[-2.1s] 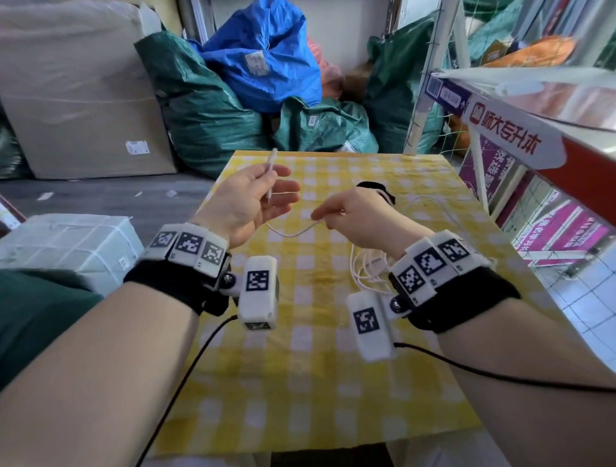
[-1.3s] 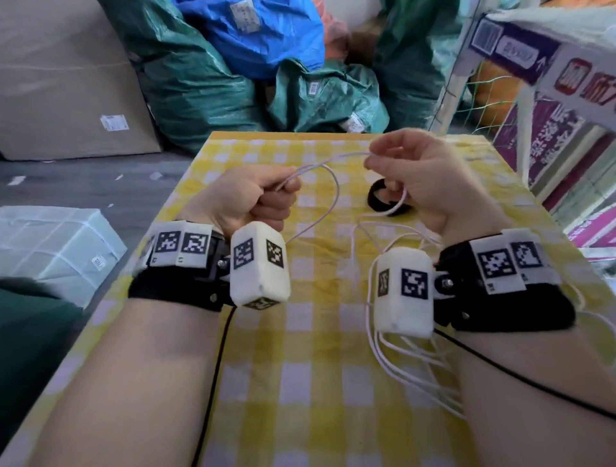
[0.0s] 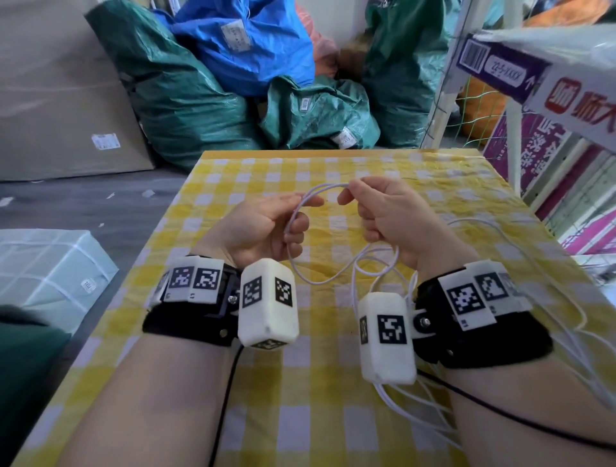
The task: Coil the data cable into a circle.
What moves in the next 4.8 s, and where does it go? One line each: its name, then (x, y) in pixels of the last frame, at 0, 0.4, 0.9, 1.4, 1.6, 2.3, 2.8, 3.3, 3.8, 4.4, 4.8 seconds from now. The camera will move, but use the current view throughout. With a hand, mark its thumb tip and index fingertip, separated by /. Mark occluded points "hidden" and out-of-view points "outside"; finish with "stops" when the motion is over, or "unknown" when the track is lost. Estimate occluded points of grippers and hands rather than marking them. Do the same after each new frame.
white data cable: (356, 262) (354, 264) (344, 257) (350, 247) (351, 255) (353, 264) (352, 263) (331, 223) (344, 198) (388, 270) (389, 292)
left hand: (300, 197)/(322, 206) (309, 191)/(316, 215) (279, 172)/(266, 197) (270, 172)/(277, 192) (274, 174)/(290, 188) (282, 178)/(305, 194) (272, 176)/(291, 188) (227, 169)/(232, 178) (199, 180)/(193, 185) (182, 176)/(169, 181) (76, 166)/(49, 172)
right hand: (350, 179)/(339, 203) (337, 187)/(323, 198) (335, 222)/(322, 214) (350, 186)/(331, 194) (351, 188)/(331, 198) (347, 186)/(328, 195) (342, 197)/(328, 201) (342, 224)/(333, 219) (365, 209)/(361, 210) (389, 182)/(386, 185) (426, 176)/(410, 180)

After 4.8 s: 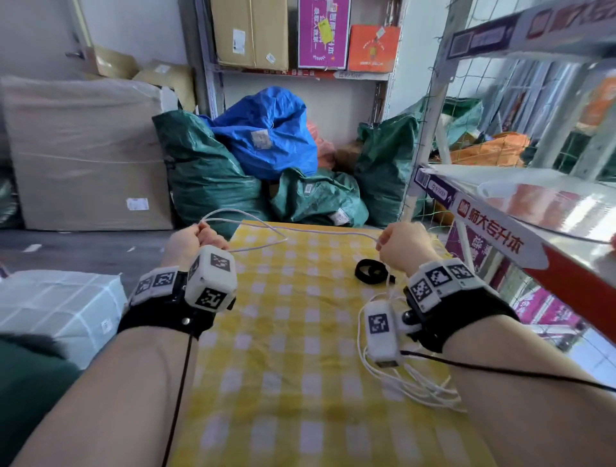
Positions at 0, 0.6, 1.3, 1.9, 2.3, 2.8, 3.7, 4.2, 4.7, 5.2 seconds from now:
white data cable: (366, 303) (323, 314) (318, 307) (314, 294) (352, 320) (325, 267) (327, 294) (327, 288) (325, 285) (329, 284)
left hand: (203, 226)/(202, 229) (165, 207)/(156, 210) (172, 191)/(176, 192) (167, 187)/(176, 182) (265, 215)/(279, 223) (305, 228)/(307, 260) (279, 220)/(278, 241) (287, 233)/(283, 252) (279, 229)/(272, 251) (290, 223)/(278, 244)
right hand: (384, 244)/(377, 246) (373, 268)/(369, 268) (343, 283)/(359, 290) (328, 298)/(336, 303) (310, 266)/(314, 282) (341, 223)/(337, 237) (348, 235)/(348, 252) (358, 230)/(353, 245) (374, 223)/(376, 235) (363, 235)/(361, 250)

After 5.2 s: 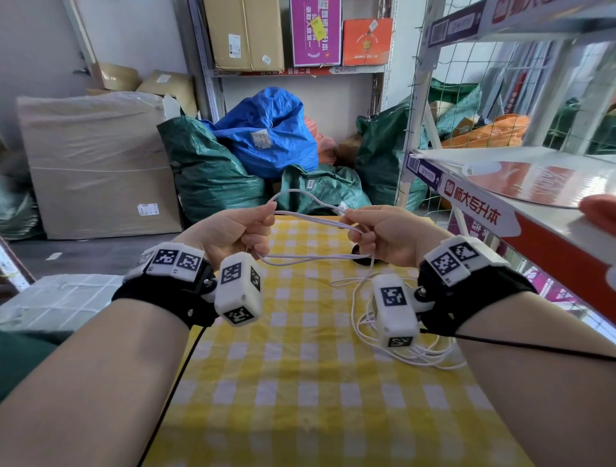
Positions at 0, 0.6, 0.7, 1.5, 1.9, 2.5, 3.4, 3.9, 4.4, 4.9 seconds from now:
white data cable: (316, 256) (316, 251) (316, 251) (324, 257) (340, 282) (322, 259) (322, 253) (323, 268) (321, 264) (320, 255)
left hand: (277, 203)/(267, 222) (287, 211)/(288, 237) (286, 211)/(287, 236) (281, 207)/(280, 225) (313, 217)/(302, 237) (275, 212)/(276, 229) (279, 188)/(274, 208) (299, 208)/(305, 230) (296, 187)/(290, 209) (290, 184)/(288, 204)
right hand: (345, 212)/(343, 225) (340, 209)/(351, 240) (343, 216)/(344, 241) (366, 203)/(345, 229) (320, 216)/(309, 234) (353, 201)/(355, 218) (348, 192)/(352, 214) (331, 205)/(340, 224) (324, 218)/(344, 240) (326, 225)/(320, 266)

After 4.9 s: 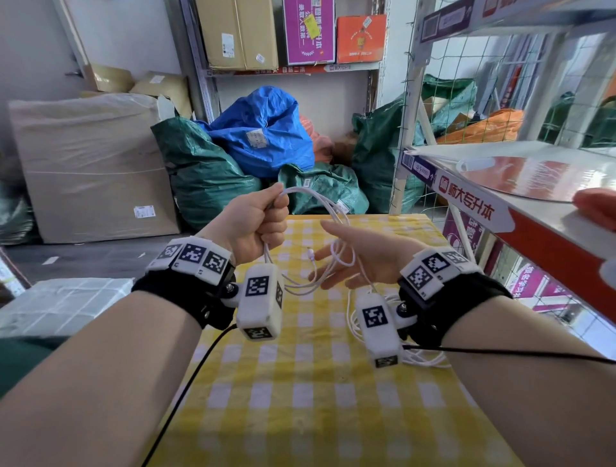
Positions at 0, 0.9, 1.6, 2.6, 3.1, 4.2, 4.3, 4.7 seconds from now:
white data cable: (313, 255) (314, 270) (313, 279) (301, 268) (295, 266) (311, 268) stops
left hand: (281, 183)/(278, 204) (297, 210)/(295, 231) (312, 223)/(310, 242) (268, 226)/(258, 248) (259, 215)/(253, 237) (285, 224)/(279, 246) (287, 230)/(273, 249) (289, 235)/(297, 260)
right hand: (317, 224)/(313, 266) (323, 241)/(319, 252) (324, 263)/(321, 243) (347, 235)/(344, 243) (343, 256)/(349, 267) (330, 232)/(332, 240) (333, 235)/(337, 241) (338, 237)/(343, 240)

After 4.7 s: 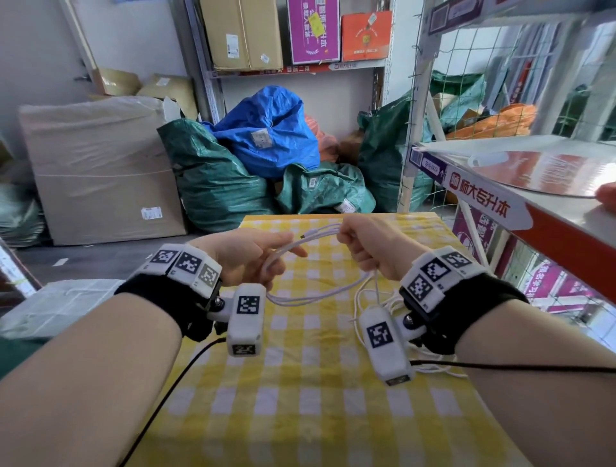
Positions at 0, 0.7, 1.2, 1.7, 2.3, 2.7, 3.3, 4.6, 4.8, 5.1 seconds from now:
white data cable: (318, 268) (323, 277) (331, 267) (327, 266) (314, 234) (321, 243) (320, 270) (331, 235) (329, 232) (330, 226)
left hand: (294, 233)/(303, 259) (321, 209)/(308, 232) (293, 215)/(301, 249) (300, 205)/(290, 226) (265, 205)/(252, 217) (280, 217)/(284, 237) (311, 196)/(302, 219) (317, 248)/(310, 272) (310, 241)/(308, 257) (311, 223)/(308, 239)
right hand: (345, 235)/(351, 238) (327, 225)/(347, 234) (339, 208)/(353, 227) (324, 210)/(344, 233) (345, 209)/(349, 228) (356, 192)/(366, 215) (321, 204)/(341, 230) (362, 182)/(373, 212) (351, 197)/(369, 214) (356, 199)/(368, 218)

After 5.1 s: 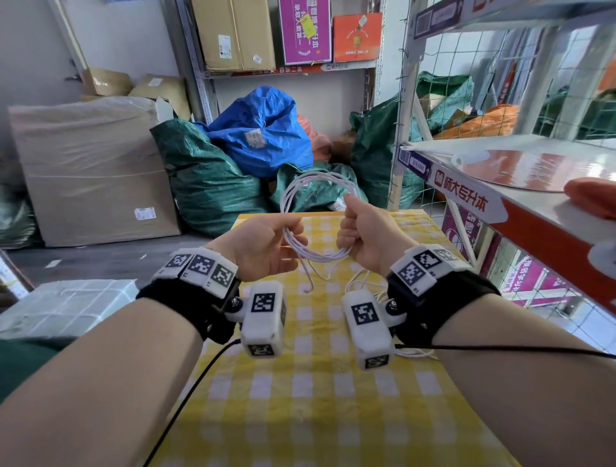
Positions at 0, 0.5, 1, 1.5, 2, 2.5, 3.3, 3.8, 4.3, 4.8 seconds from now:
white data cable: (320, 221) (317, 222) (320, 216) (328, 217) (322, 228) (329, 290) (328, 263) (323, 292) (321, 258) (320, 285)
left hand: (301, 219)/(299, 234) (311, 219)/(313, 236) (309, 207)/(314, 226) (303, 216)/(302, 237) (289, 213)/(289, 233) (339, 255)/(335, 226) (299, 226)/(299, 244) (322, 246)/(322, 257) (291, 218)/(287, 231) (313, 227)/(310, 255)
right hand: (344, 196)/(355, 213) (339, 214)/(337, 231) (343, 208)/(346, 220) (357, 200)/(353, 209) (349, 194)/(357, 208) (329, 278)/(320, 215) (337, 210)/(341, 235) (308, 228)/(321, 253) (335, 206)/(344, 234) (318, 226)/(337, 248)

